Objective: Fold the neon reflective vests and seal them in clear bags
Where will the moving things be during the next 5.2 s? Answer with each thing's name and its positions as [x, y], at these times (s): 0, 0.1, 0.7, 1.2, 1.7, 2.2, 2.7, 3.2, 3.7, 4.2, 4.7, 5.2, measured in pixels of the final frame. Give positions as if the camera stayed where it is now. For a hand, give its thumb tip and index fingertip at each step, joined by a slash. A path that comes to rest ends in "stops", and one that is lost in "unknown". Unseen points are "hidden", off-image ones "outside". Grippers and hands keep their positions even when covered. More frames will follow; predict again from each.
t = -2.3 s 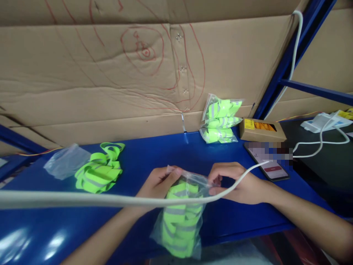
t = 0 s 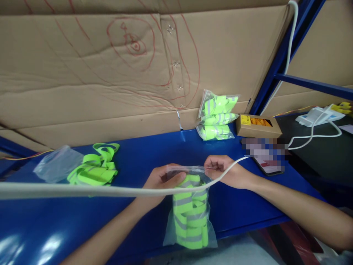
clear zip bag with folded neon vest: [190, 208] [191, 209] [195, 217] [198, 217] [196, 218] [198, 216] [200, 220] [202, 222] [199, 224] [193, 206] [189, 187] [181, 161]
left hand: [186, 174]/[188, 173] [188, 175]/[189, 174] [192, 178]/[193, 181] [192, 177]/[195, 184] [192, 176]/[192, 187] [193, 177]/[197, 175] [193, 177]/[197, 181] [192, 179]/[192, 187] [192, 181]/[189, 187] [182, 166]/[185, 173] [182, 168]/[186, 157] [180, 176]/[183, 164]
right hand: [202, 176]/[207, 174] [201, 177]/[205, 175] [198, 182]/[204, 181] [198, 184]/[204, 181] [196, 180]/[205, 182] [197, 177]/[203, 178] [201, 175]/[203, 179] [199, 180]/[202, 183] [198, 183]/[200, 184] [201, 168]/[205, 172] [206, 156]/[214, 163] [213, 146]/[209, 145]

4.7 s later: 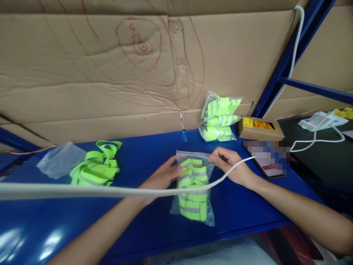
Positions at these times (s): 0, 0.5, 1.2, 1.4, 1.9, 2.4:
clear zip bag with folded neon vest: [192, 186] [185, 160] [179, 140] stops
neon reflective strap vest with black buckle: [97, 166] [97, 166] [97, 166] [97, 166] [77, 175] [147, 178]
left hand: [184, 168]/[188, 157] [181, 176]/[185, 164] [189, 180]/[189, 166] [188, 181]/[185, 180] [135, 153]/[122, 146] [148, 169]/[155, 156]
right hand: [209, 156]/[216, 164] [215, 147]/[211, 146] [202, 181]/[193, 169] [200, 188]/[199, 186] [190, 169]/[186, 160] [192, 200]/[188, 159]

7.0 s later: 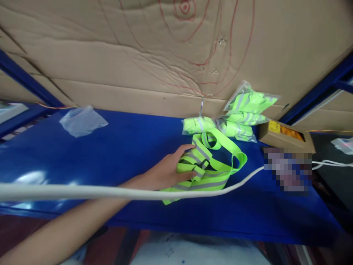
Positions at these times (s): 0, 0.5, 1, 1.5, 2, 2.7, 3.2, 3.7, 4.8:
neon reflective strap vest with black buckle: [206, 166] [203, 163] [208, 160] [204, 178] [197, 186] [209, 176] [203, 184] [199, 187] [200, 195]
left hand: [197, 172]/[196, 147] [189, 158]/[191, 143] [188, 170]/[193, 156] [182, 149]/[191, 150] [193, 161]/[195, 162] [168, 188]/[176, 190] [196, 177]/[196, 149] [193, 173]/[195, 159] [185, 181]/[194, 176]

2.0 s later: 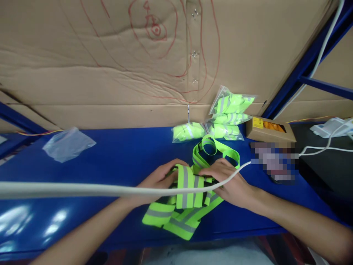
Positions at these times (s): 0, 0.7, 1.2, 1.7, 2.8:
neon reflective strap vest with black buckle: [190, 193] [198, 180] [195, 190] [193, 193] [195, 201]
left hand: [183, 169]/[187, 169] [157, 201]/[167, 200] [188, 184]/[184, 156] [186, 180]/[187, 166] [179, 189]/[187, 183]
right hand: [212, 181]/[198, 176] [220, 155]/[222, 158] [211, 167]/[214, 172] [203, 183]/[202, 184] [204, 183]/[203, 178]

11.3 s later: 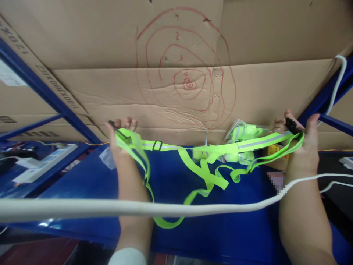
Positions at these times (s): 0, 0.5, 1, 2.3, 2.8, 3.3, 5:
neon reflective strap vest with black buckle: [201, 163] [207, 163] [203, 166] [200, 184] [199, 184] [200, 186] [196, 182]
left hand: [104, 120]/[120, 125] [134, 112]/[142, 121] [147, 118]/[141, 110] [153, 135]/[158, 139] [153, 141]/[158, 144] [149, 140]/[155, 141] unknown
right hand: [309, 111]/[288, 115] [276, 117]/[283, 108] [268, 123]/[281, 113] unknown

